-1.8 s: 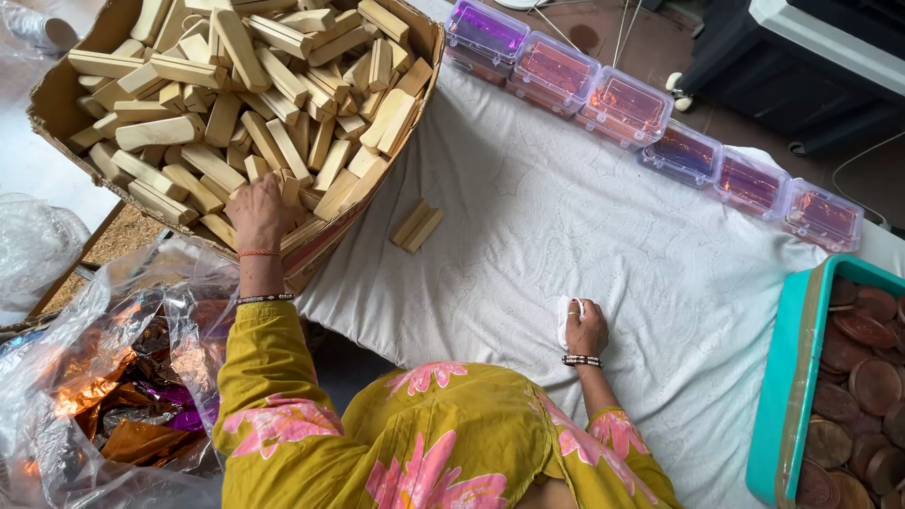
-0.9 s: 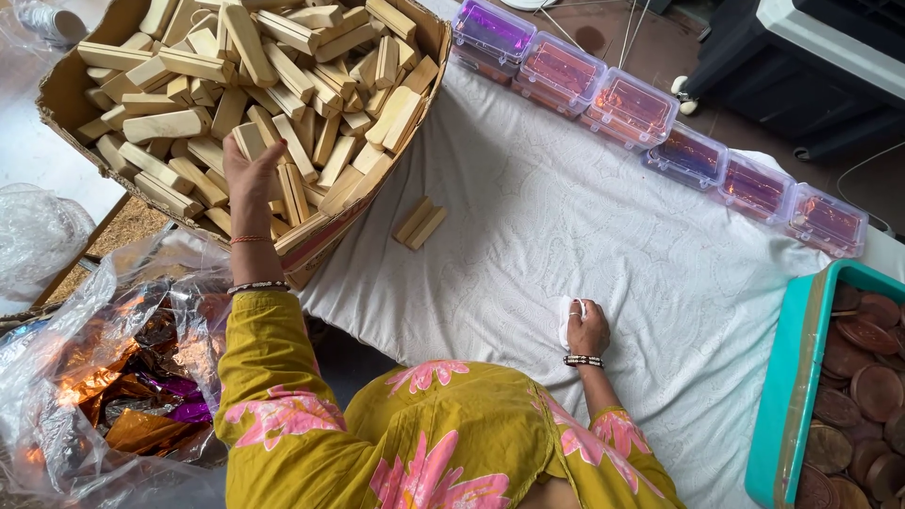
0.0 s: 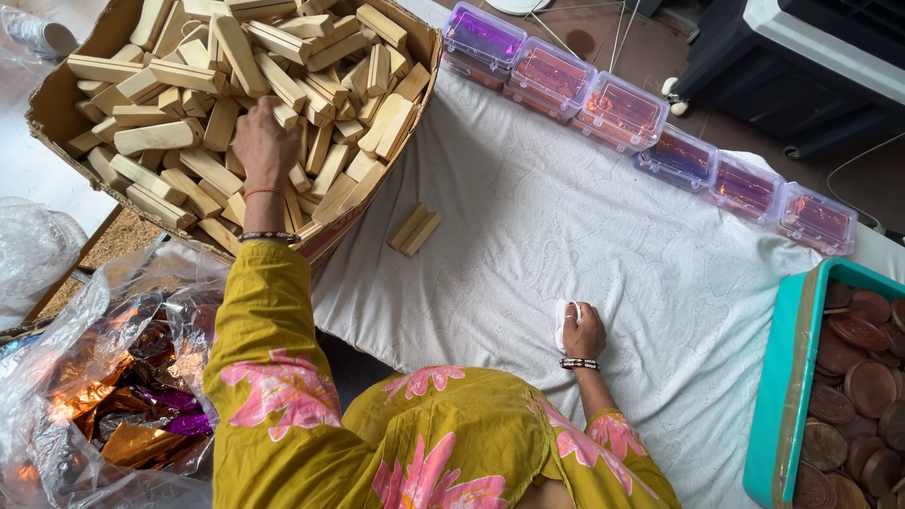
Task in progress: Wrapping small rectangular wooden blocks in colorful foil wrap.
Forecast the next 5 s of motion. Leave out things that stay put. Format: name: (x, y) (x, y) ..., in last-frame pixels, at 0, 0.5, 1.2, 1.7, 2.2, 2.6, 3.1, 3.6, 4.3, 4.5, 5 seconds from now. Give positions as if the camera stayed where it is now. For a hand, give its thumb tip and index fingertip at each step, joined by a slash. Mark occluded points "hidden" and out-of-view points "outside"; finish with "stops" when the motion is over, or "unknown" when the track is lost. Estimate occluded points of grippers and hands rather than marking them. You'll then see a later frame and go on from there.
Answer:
pale wooden block: hidden hidden (325, 92) (484, 254) (475, 261) (472, 259) (484, 268) (494, 352) (510, 336) (531, 317) (567, 304)
pale wooden block: hidden hidden (338, 103) (501, 263) stops
small white cloth: (561, 324) (563, 322) (560, 323) (565, 323) (566, 314) (565, 314) (596, 328) (638, 415) (692, 452) (681, 440) (619, 348)
left hand: (293, 130)/(278, 106) (318, 125)/(316, 91) (319, 101)/(310, 88) (480, 262)/(474, 254) (468, 272)/(459, 265) (465, 265)/(455, 264) (471, 264)/(472, 268) (490, 340)/(486, 344) (505, 320)/(499, 327) (523, 306)/(520, 312) (560, 304)/(548, 307)
right hand: (571, 304)/(575, 304) (571, 304)/(576, 305) (569, 305)/(574, 305) (572, 305)/(575, 307) (569, 307)/(574, 307) (565, 307)/(572, 306) (595, 324)/(608, 320) (641, 406)/(654, 406) (686, 444)/(703, 443) (679, 423)/(693, 426) (611, 354)/(632, 334)

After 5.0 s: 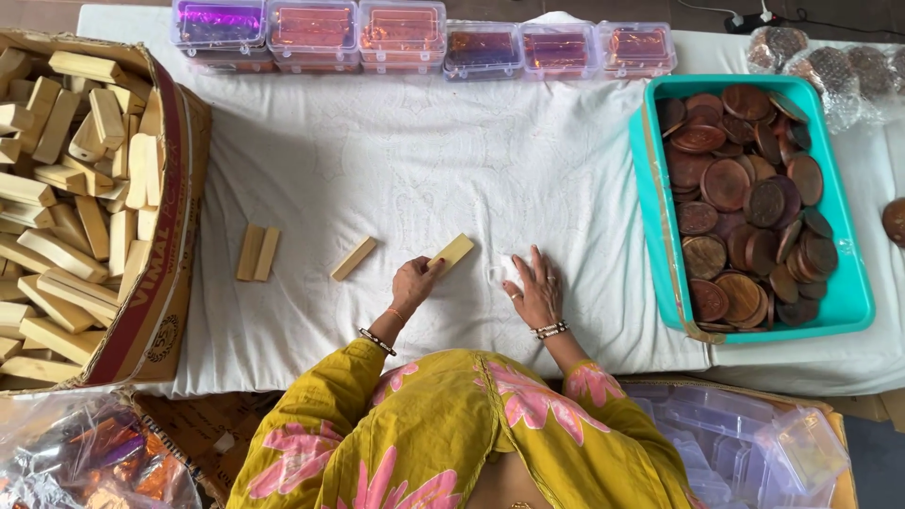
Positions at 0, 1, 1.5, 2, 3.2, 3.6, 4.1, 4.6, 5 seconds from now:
pale wooden block: (450, 256) (441, 269) (450, 261) (464, 272) (471, 274) (456, 268) (469, 278) (471, 264) (471, 309)
small white cloth: (511, 273) (453, 259) (444, 294) (474, 245) (485, 243) (492, 236) (489, 240) (479, 290) (478, 299)
left hand: (441, 260)/(436, 267) (439, 278)/(432, 272) (445, 287)/(449, 300) (458, 282)/(460, 279) (469, 283)/(462, 264) (446, 275)/(454, 272) (458, 280)/(468, 280) (459, 290)/(454, 262) (462, 304)/(462, 285)
right hand: (507, 282)/(516, 254) (451, 262)/(451, 243) (438, 291)/(434, 272) (476, 234)/(475, 234) (493, 248)/(474, 242) (496, 242)/(494, 235) (487, 246)/(482, 244) (466, 265)/(461, 254) (463, 319)/(463, 301)

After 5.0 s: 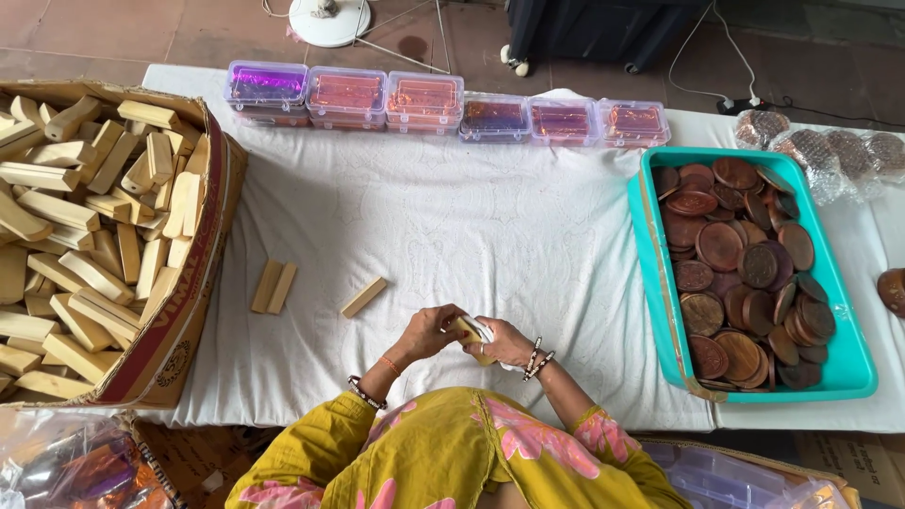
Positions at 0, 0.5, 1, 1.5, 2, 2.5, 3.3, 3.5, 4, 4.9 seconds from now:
pale wooden block: (472, 339) (465, 319) (460, 315) (455, 311) (457, 313) (444, 320) (455, 320) (457, 319) (461, 318) (455, 327)
small white cloth: (479, 331) (496, 310) (487, 312) (479, 313) (482, 295) (476, 292) (466, 287) (435, 317) (487, 292) (482, 290)
left hand: (464, 334)/(465, 316) (457, 321)/(453, 312) (452, 329)/(440, 314) (450, 314)/(444, 311) (450, 324)/(448, 321) (446, 323)/(447, 328) (438, 317)/(446, 319) (434, 319)/(440, 325) (441, 320)/(449, 319) (450, 326)/(452, 323)
right hand: (464, 348)/(466, 333) (484, 323)/(490, 311) (452, 314)/(453, 301) (479, 330)/(482, 305) (487, 299)/(489, 289) (447, 312)/(445, 301) (467, 304)/(464, 283) (443, 323)/(434, 305) (488, 298)/(482, 282) (452, 315)/(448, 301)

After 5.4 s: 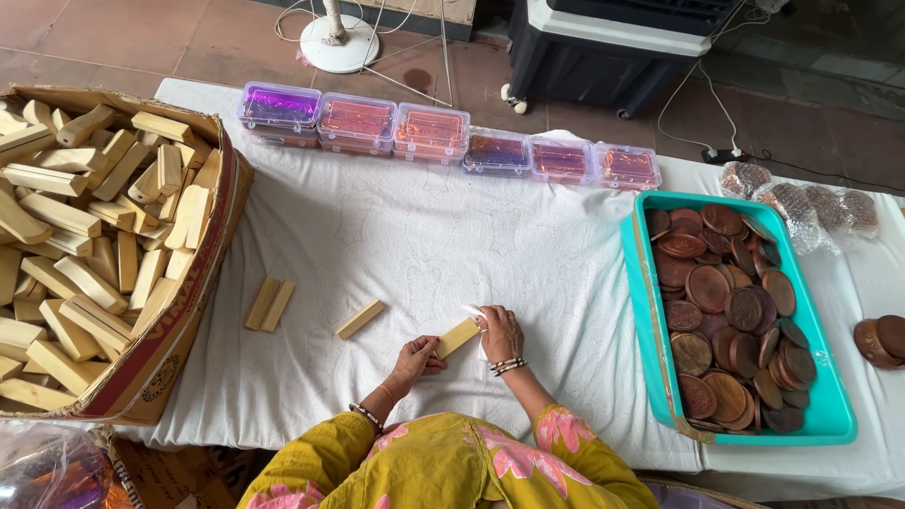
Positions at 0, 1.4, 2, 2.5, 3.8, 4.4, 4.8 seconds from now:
pale wooden block: (457, 336) (441, 352) (454, 335) (442, 347) (453, 336) (442, 339) (441, 344)
small white cloth: (475, 314) (442, 342) (473, 320) (445, 338) (428, 350) (461, 335) (454, 334)
left hand: (437, 339)/(443, 343) (442, 360)/(446, 354) (450, 353)/(444, 348) (445, 357)/(442, 361) (442, 357)/(442, 360) (442, 348)/(439, 343) (446, 357)/(441, 350)
right hand: (476, 320)/(479, 310) (444, 347)/(439, 331) (477, 322)/(473, 305) (444, 339)/(447, 328) (436, 349)/(431, 337) (469, 345)/(467, 317) (458, 331)/(454, 311)

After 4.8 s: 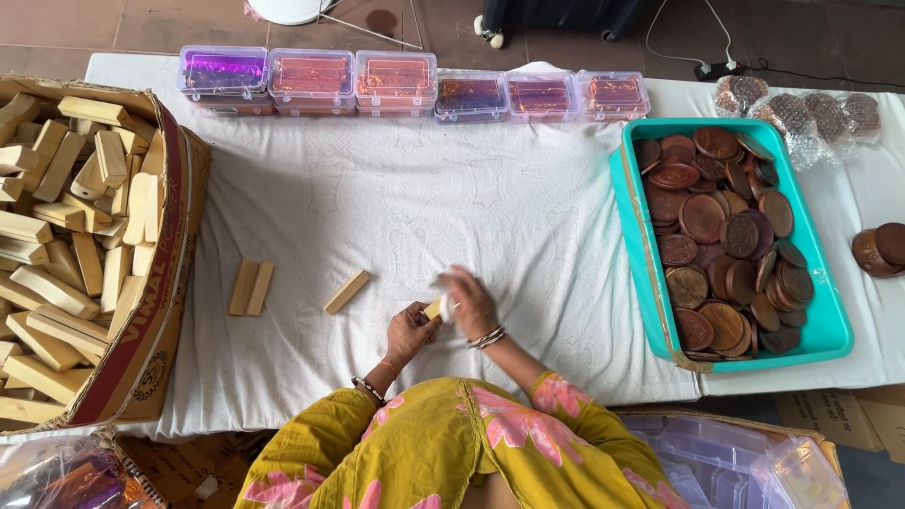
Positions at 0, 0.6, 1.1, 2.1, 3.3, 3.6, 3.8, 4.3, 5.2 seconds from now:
pale wooden block: (434, 308) (445, 301) (433, 308) (435, 294) (441, 290) (438, 294) stops
small white cloth: (445, 297) (474, 281) (440, 297) (455, 291) (460, 273) (461, 281) (475, 269) (442, 282) (462, 266)
left hand: (440, 320)/(435, 314) (442, 321)/(434, 315) (433, 308)/(434, 318) (428, 304)/(416, 284) (435, 304)/(429, 304) (424, 294)/(428, 300) (419, 289)/(431, 311) (425, 296)/(429, 320) (435, 310)/(429, 310)
right hand: (449, 293)/(442, 273) (476, 279)/(476, 264) (449, 300)/(441, 287) (459, 289)/(454, 272) (467, 274)/(463, 256) (461, 304)/(463, 264) (472, 281)/(474, 256) (449, 289)/(444, 271) (462, 275)/(466, 259)

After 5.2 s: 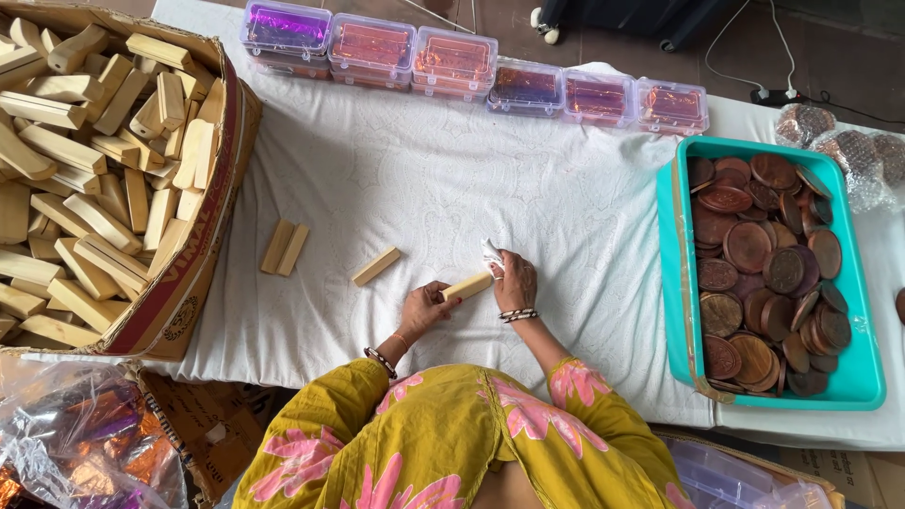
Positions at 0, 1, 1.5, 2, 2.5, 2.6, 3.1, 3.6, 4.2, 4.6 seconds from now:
small white cloth: (492, 257) (443, 296) (490, 272) (476, 281) (493, 274) (470, 282) (502, 270) (465, 284) (462, 286) (469, 281)
right hand: (491, 266)/(498, 251) (457, 300)/(448, 285) (487, 277)/(490, 259) (484, 294)/(478, 276) (491, 280)/(494, 260) (470, 284)/(469, 267) (506, 278)/(505, 260) (477, 289)/(465, 269) (472, 295)/(466, 274) (470, 284)/(466, 269)

